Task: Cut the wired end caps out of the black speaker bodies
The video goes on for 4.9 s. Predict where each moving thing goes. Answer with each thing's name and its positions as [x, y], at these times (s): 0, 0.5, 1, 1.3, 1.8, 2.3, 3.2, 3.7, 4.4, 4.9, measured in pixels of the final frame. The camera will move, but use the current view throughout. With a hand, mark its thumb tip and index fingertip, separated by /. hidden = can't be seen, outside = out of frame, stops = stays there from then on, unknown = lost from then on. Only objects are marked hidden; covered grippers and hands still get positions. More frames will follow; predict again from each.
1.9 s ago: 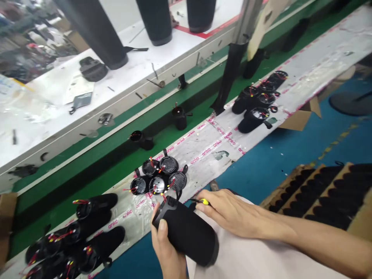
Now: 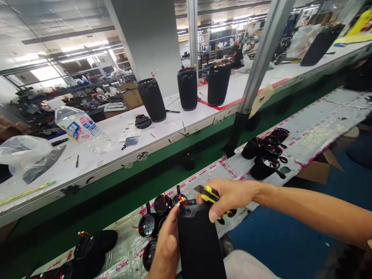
yellow and black utility knife: [210, 195] [223, 232] [224, 243] [226, 253] [227, 253] [223, 228] [238, 239] [233, 250] [228, 253] [229, 241]
black wired speaker body: [199, 242] [211, 268] outside outside outside outside outside stops
left hand: [170, 227]/[181, 204] [211, 240]/[187, 216] [213, 245]/[189, 222] [214, 250]/[191, 228] [219, 251]/[193, 231] [211, 247]/[188, 229] [213, 255]/[198, 225] [217, 257]/[200, 224] unknown
right hand: [211, 224]/[205, 211] [224, 241]/[228, 232] [225, 249]/[228, 239] [226, 255]/[230, 246] [232, 248]/[231, 248] [217, 247]/[209, 223] [232, 245]/[232, 237] [227, 258]/[233, 243] [229, 259]/[233, 245] [222, 248]/[223, 239]

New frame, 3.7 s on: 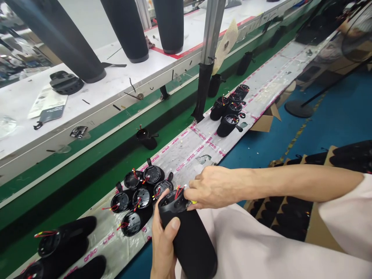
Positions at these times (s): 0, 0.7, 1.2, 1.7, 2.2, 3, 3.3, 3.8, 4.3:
yellow and black utility knife: [194, 202] [190, 205] [191, 196] [188, 206] [188, 208] [184, 210] [178, 209] [188, 199] [194, 191]
black wired speaker body: [188, 236] [188, 236] [187, 236] [184, 236] [181, 236] [172, 231] [168, 229] [179, 226] [180, 218]
right hand: [189, 210]/[195, 196] [190, 210]/[194, 198] [185, 204]/[187, 196] [186, 215]/[194, 206] [184, 216]/[193, 207] [181, 213]/[188, 207] [185, 210]/[187, 211] [182, 206]/[190, 204] [189, 196]/[189, 194]

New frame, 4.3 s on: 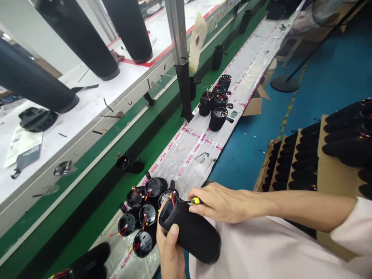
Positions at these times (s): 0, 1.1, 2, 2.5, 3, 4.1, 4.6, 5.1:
yellow and black utility knife: [196, 201] [214, 168] [199, 185] [196, 207] [186, 212] [189, 222] stops
black wired speaker body: [189, 229] [165, 173] stops
black wired speaker body: [129, 165] [125, 165] [155, 204] [152, 231] [183, 253] hidden [190, 251] [185, 250]
left hand: [173, 220]/[165, 203] [140, 159]/[123, 162] [128, 231]/[116, 196] [118, 252]/[135, 212] [165, 241]/[160, 211] unknown
right hand: [191, 208]/[192, 203] [209, 167]/[210, 174] [176, 164]/[175, 172] [182, 224]/[179, 199] [188, 219]/[190, 211] [188, 228]/[194, 220] stops

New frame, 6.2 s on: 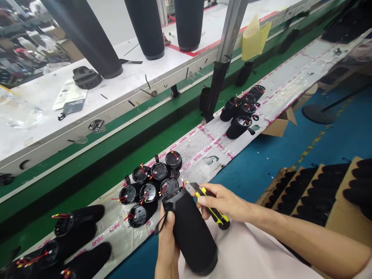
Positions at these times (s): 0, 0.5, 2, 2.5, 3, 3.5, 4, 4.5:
yellow and black utility knife: [209, 207] [210, 197] [189, 206] [190, 206] [187, 209] [200, 195] [203, 186] [203, 199]
black wired speaker body: [191, 232] [195, 220] [184, 225] [183, 225] [182, 226] [188, 222] [188, 218] [193, 217]
left hand: [171, 206]/[181, 194] [184, 210]/[180, 191] [174, 210]/[166, 198] [177, 210]/[163, 203] [178, 209]/[162, 207] [181, 204]/[170, 193] [184, 202]/[172, 190] [193, 201]/[179, 187]
right hand: [198, 199]/[195, 199] [197, 194]/[198, 192] [191, 211]/[197, 212] [192, 211]/[196, 214] [195, 211]/[194, 216] [192, 199]/[199, 203] [198, 190]/[197, 187] [200, 201]/[207, 195]

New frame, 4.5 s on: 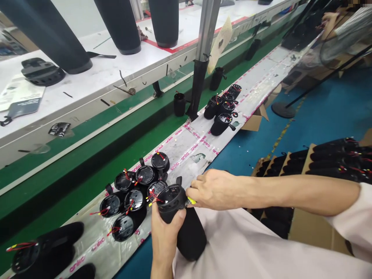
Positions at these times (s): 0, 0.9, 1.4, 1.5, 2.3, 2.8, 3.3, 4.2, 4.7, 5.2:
yellow and black utility knife: [191, 201] [190, 205] [190, 203] [190, 204] [191, 205] [189, 207] [186, 198] [185, 204] [185, 204] [184, 201]
black wired speaker body: [183, 221] [182, 225] [183, 225] [184, 227] [183, 227] [182, 227] [178, 220] [177, 227] stops
left hand: [181, 204]/[166, 191] [184, 205]/[166, 196] [184, 205]/[166, 192] [188, 207]/[166, 191] [188, 207]/[169, 195] [187, 205]/[167, 196] [176, 214]/[169, 195] [177, 208]/[159, 193] [180, 207]/[161, 197] [175, 207]/[157, 193]
right hand: [189, 203]/[196, 195] [195, 196]/[195, 197] [187, 206]/[194, 196] [188, 206]/[194, 197] [192, 201]/[196, 198] [196, 198]/[194, 199] [184, 204]/[189, 195] [183, 208]/[190, 198] [188, 202]/[190, 200] [182, 207]/[187, 198]

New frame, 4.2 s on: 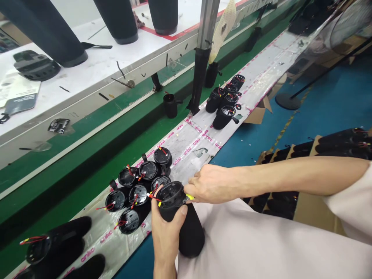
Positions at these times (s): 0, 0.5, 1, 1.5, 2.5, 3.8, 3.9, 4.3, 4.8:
yellow and black utility knife: [189, 198] [190, 198] [188, 195] [189, 199] [190, 202] [191, 205] [190, 205] [190, 205] [187, 201]
black wired speaker body: [182, 219] [183, 220] [182, 219] [181, 220] [183, 224] [185, 227] [184, 227] [184, 226] [182, 225]
left hand: [182, 202]/[163, 187] [185, 200]/[165, 192] [180, 200]/[161, 187] [182, 201]/[160, 189] [183, 206]/[160, 192] [185, 206]/[162, 194] [185, 205]/[162, 195] [185, 206]/[163, 197] [176, 213]/[160, 188]
right hand: [188, 201]/[194, 192] [193, 195]/[195, 193] [186, 201]/[192, 192] [188, 203]/[193, 194] [198, 193]/[198, 196] [191, 203]/[195, 198] [193, 199]/[194, 198] [198, 194]/[195, 197] [185, 206]/[189, 196]

